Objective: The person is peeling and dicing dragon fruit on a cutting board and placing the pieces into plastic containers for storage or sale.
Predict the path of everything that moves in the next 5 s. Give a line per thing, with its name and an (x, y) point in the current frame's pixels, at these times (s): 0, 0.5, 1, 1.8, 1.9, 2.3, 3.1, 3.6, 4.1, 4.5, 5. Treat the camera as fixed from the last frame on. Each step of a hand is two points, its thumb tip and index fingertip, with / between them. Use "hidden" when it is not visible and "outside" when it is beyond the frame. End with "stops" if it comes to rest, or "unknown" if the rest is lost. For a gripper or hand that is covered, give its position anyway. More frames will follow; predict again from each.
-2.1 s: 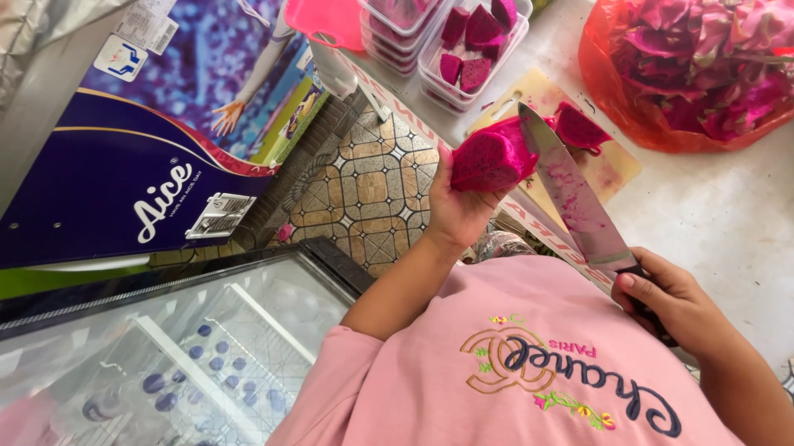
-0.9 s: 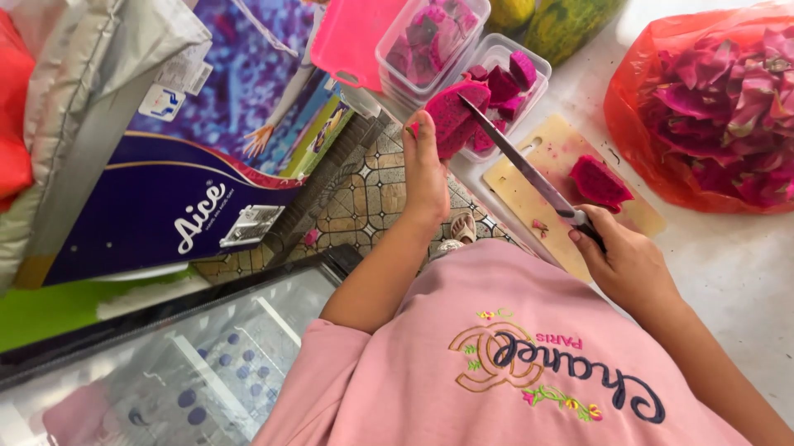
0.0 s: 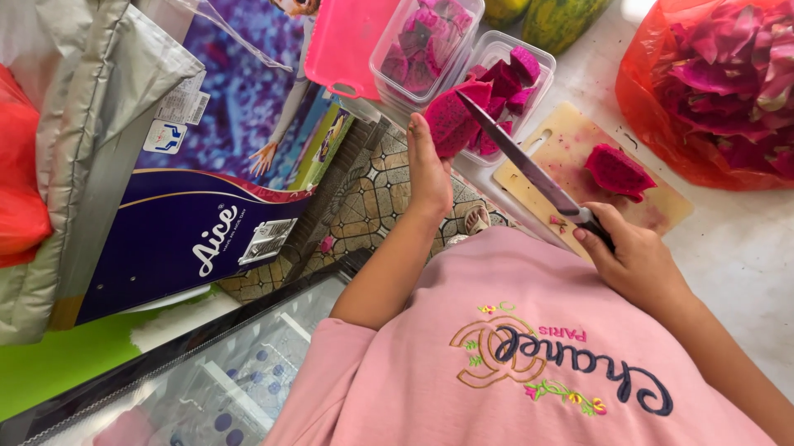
black-handled kitchen knife: (546, 186) (538, 187) (531, 202) (575, 178) (577, 160) (560, 180) (531, 185) (537, 195) (533, 195) (604, 201) (628, 230)
dragon fruit wedge: (454, 119) (459, 116) (451, 119) (422, 124) (426, 123) (401, 116) (451, 101) (458, 101) (456, 117) (393, 111) (554, 212)
left hand: (414, 120)/(432, 111) (418, 115)/(438, 108) (413, 115)/(410, 114) (378, 127)/(403, 118) (378, 125)/(410, 112) (360, 124)/(401, 109) (404, 115)/(426, 95) (410, 111)/(418, 103) (418, 119)/(429, 114) (356, 122)/(375, 108) (515, 173)/(545, 190)
right hand: (581, 234)/(585, 208) (573, 235)/(576, 214) (557, 238)/(566, 240) (594, 217)/(591, 214) (603, 217)/(604, 205) (609, 228)/(612, 202) (582, 233)/(585, 206) (572, 236)/(579, 210) (563, 236)/(557, 230) (626, 254)/(635, 238) (647, 268)/(663, 248)

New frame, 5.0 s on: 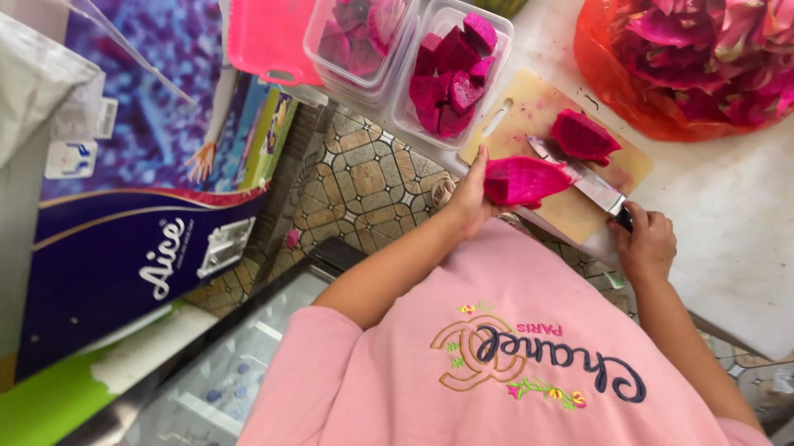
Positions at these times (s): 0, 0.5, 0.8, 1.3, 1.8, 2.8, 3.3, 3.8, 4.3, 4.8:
dragon fruit wedge: (524, 181) (526, 150) (516, 152) (496, 149) stops
stack of clear plastic lids: hidden hidden hidden hidden hidden hidden outside outside (311, 14) (286, 11)
left hand: (480, 143)/(511, 156) (492, 135)/(498, 142) (488, 140)/(493, 150) (407, 308)/(398, 299) (414, 343)/(406, 336) (310, 195)/(305, 185) unknown
right hand: (612, 220)/(626, 199) (555, 58)/(547, 38) (515, 25)/(494, 7) (528, 22)/(524, 10) (592, 80)/(593, 55) outside outside outside outside (289, 7)/outside

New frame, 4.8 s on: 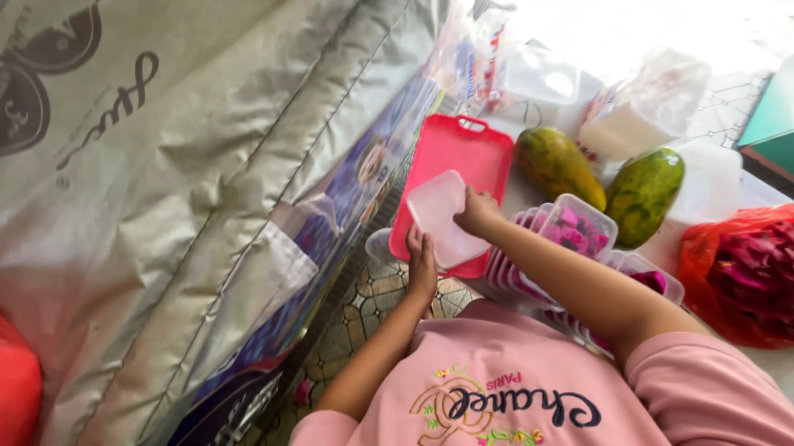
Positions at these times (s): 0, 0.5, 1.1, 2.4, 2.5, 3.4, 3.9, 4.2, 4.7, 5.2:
stack of clear plastic lids: (448, 219) (443, 219) (446, 220) (467, 232) stops
single clear plastic lid: hidden hidden hidden (654, 309) (654, 313) (650, 305) (638, 303) (646, 307) (652, 299) (652, 299)
left hand: (426, 235)/(415, 226) (413, 234)/(404, 228) (409, 232)/(404, 227) (620, 363)/(652, 327) (628, 383)/(662, 349) (644, 359)/(627, 305) (638, 356)/(619, 301) (646, 356)/(629, 307) (648, 356)/(627, 302) (653, 351)/(626, 300)
right hand: (454, 218)/(469, 195) (454, 202)/(460, 195) (459, 211)/(462, 209) (666, 320)/(687, 299) (664, 317)/(689, 294) (642, 308)/(650, 260) (613, 290)/(619, 254) (622, 293)/(622, 256) (683, 213)/(691, 201) (744, 193)/(734, 188)

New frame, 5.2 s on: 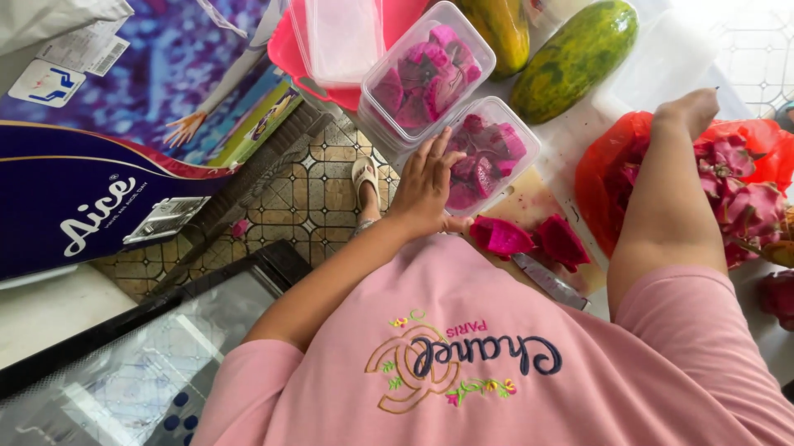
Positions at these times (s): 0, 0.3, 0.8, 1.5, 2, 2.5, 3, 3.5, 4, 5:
black-handled kitchen knife: (561, 290) (561, 290) (561, 290) (561, 290) (561, 290) (561, 290) (561, 290) (561, 290) (570, 305) (557, 337)
dragon fruit wedge: (500, 237) (500, 237) (500, 237) (500, 237) (500, 237) (500, 237) (517, 253) (554, 297) (547, 292) (598, 315)
clear plastic tub: (664, 68) (664, 62) (657, 62) (513, 159) (490, 176) stops
left hand: (476, 222)/(460, 156) (470, 221)/(462, 156) (472, 218)/(466, 153) (369, 219)/(328, 188) (378, 251)/(379, 244) (471, 228)/(468, 230) (476, 223)/(477, 230) (511, 250)/(527, 277) (501, 251)/(519, 269) (536, 255)/(554, 267)
right hand: (698, 112)/(692, 105) (690, 106)/(704, 90) (699, 95)/(730, 87) (510, 208)/(528, 205) (552, 289)/(563, 283) (538, 302)/(540, 296) (511, 250)/(509, 247) (554, 280)/(547, 270) (586, 339)/(593, 322) (587, 387)/(588, 376)

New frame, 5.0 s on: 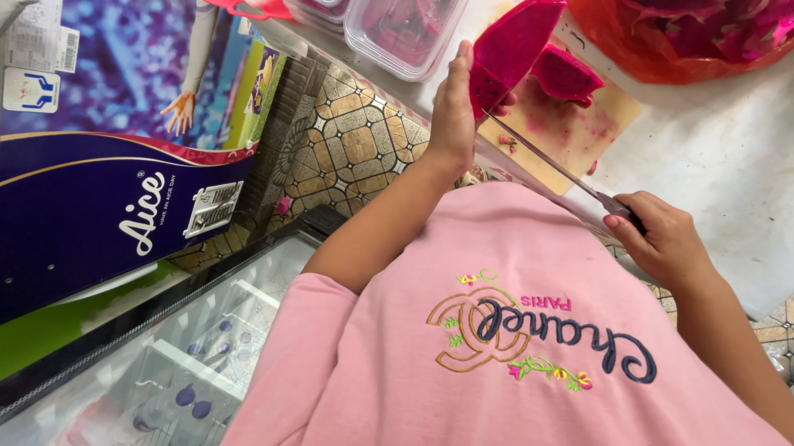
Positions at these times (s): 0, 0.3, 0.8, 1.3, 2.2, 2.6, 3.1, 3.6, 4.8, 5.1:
black-handled kitchen knife: (573, 180) (556, 153) (484, 103) (472, 110) (629, 195) (741, 228) (759, 251) (629, 188) (661, 174) (655, 176)
dragon fruit wedge: (509, 52) (463, 21) outside outside outside hidden hidden hidden hidden hidden
dragon fruit wedge: (567, 74) (567, 74) (567, 74) (567, 74) (567, 74) (567, 74) (567, 74) (565, 77) (575, 52) (570, 59)
left hand: (464, 49)/(506, 68) (416, 24)/(463, 33) outside outside outside outside outside (537, 35)/(521, 46) (512, 48)/(539, 45) (511, 60)/(531, 46)
right hand: (612, 218)/(614, 207) (595, 191)/(600, 179) (516, 145)/(527, 144) (506, 155)/(512, 171) (616, 226)/(588, 233) (704, 260)/(675, 258) (723, 281)/(696, 282) (631, 211)/(623, 232) (680, 219)/(679, 242) (675, 218)/(677, 242)

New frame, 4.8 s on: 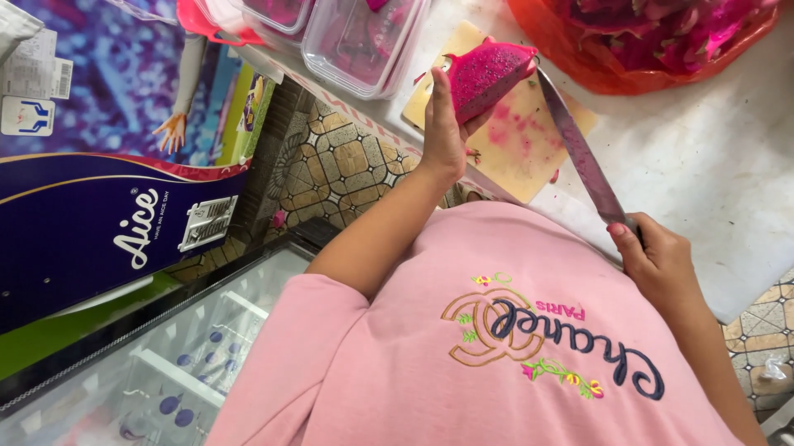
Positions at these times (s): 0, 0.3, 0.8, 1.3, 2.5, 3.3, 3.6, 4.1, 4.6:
black-handled kitchen knife: (597, 183) (592, 185) (582, 189) (563, 180) (469, 91) (447, 80) (432, 82) (442, 97) (437, 89)
dragon fruit wedge: (489, 77) (483, 83) (475, 96) (451, 102) (322, 63) (317, 37) (311, 35) (331, 21) (318, 21)
left hand: (434, 74)/(473, 68) (433, 85)/(465, 69) (431, 99)/(464, 82) (397, 96)/(437, 83) (270, 62)/(315, 44) (264, 37)/(296, 26) (258, 40)/(288, 26) (278, 27)/(311, 23) (267, 29)/(307, 20)
right hand: (617, 226)/(620, 247) (612, 225)/(618, 248) (600, 226)/(611, 248) (588, 211)/(580, 229) (512, 123)/(530, 130) (474, 97)/(487, 120) (473, 110)/(499, 123) (466, 118)/(489, 129) (476, 123)/(499, 135)

